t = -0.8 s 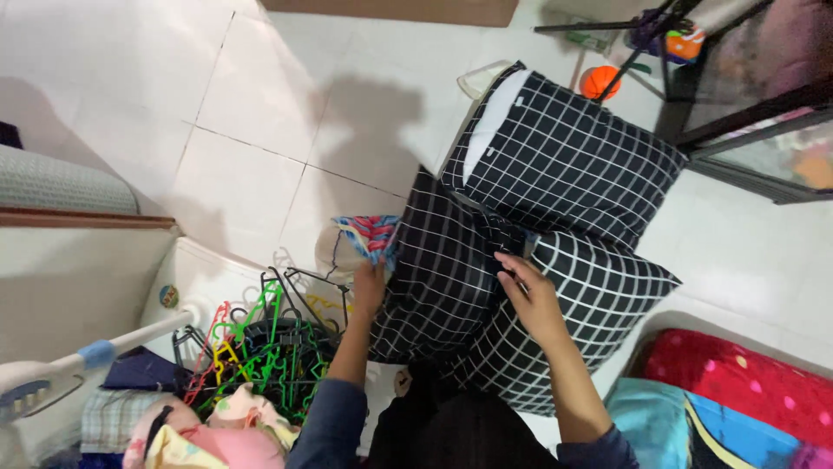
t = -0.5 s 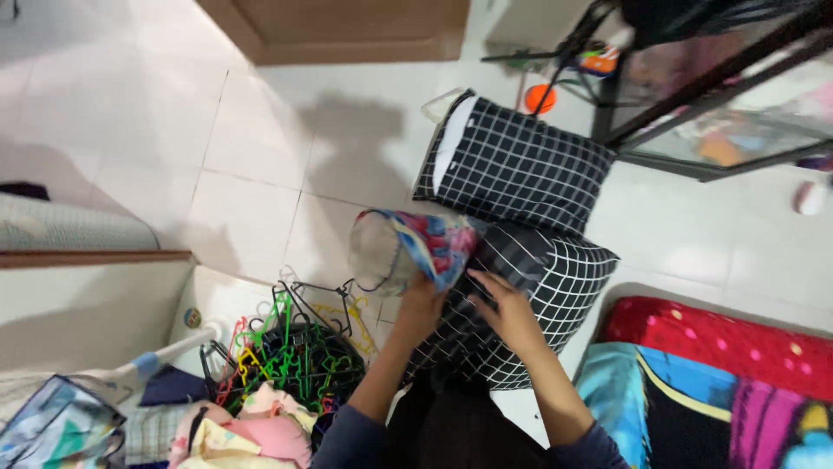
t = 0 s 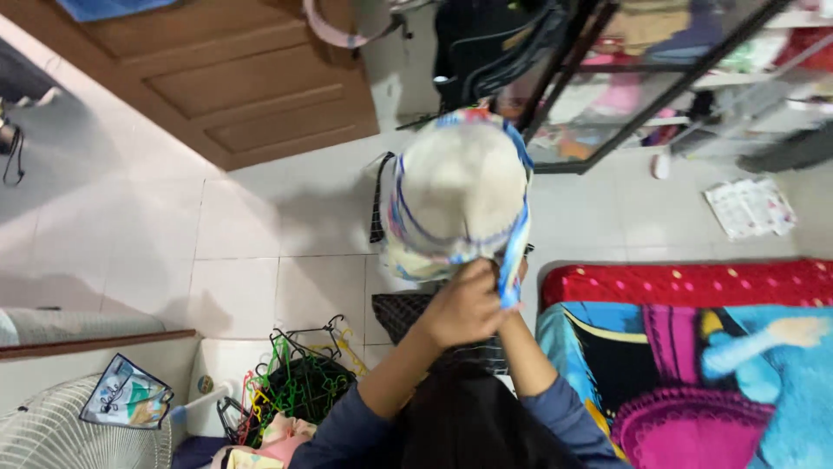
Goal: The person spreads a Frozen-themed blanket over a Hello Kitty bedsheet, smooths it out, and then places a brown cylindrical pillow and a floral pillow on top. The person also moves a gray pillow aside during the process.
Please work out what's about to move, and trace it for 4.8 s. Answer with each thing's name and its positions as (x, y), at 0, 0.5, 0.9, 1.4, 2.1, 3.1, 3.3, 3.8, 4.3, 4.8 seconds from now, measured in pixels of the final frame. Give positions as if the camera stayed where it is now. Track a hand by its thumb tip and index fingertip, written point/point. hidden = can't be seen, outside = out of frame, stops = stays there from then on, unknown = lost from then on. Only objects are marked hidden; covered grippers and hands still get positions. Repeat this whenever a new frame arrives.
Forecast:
floral bolster pillow: (456, 208) (496, 328) (487, 407) (497, 453) outside outside outside outside outside outside
left hand: (510, 316)/(508, 303) (528, 349)/(532, 342) (540, 461)/(546, 458) outside/(571, 443) outside outside outside outside outside outside
right hand: (471, 268)/(479, 262) (501, 357)/(528, 356) outside outside outside outside outside outside outside outside

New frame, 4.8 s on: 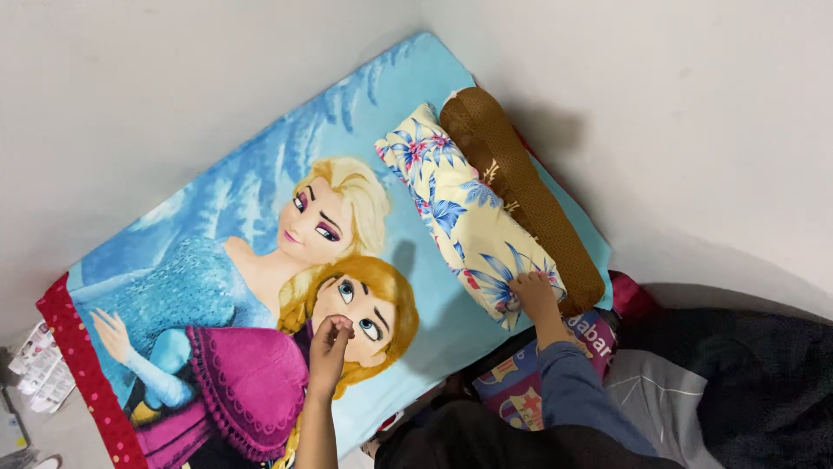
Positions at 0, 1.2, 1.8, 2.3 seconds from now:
floral bolster pillow: (466, 219) (432, 242) (417, 236) (423, 226)
brown cylindrical pillow: (525, 198) (525, 198) (485, 205) (514, 183)
left hand: (349, 325)/(350, 326) (413, 289)/(410, 283) (411, 245)/(388, 245) (414, 227)/(398, 221)
right hand: (522, 292)/(511, 282) (526, 293)/(532, 281) (506, 270)/(531, 249) (553, 240)/(562, 232)

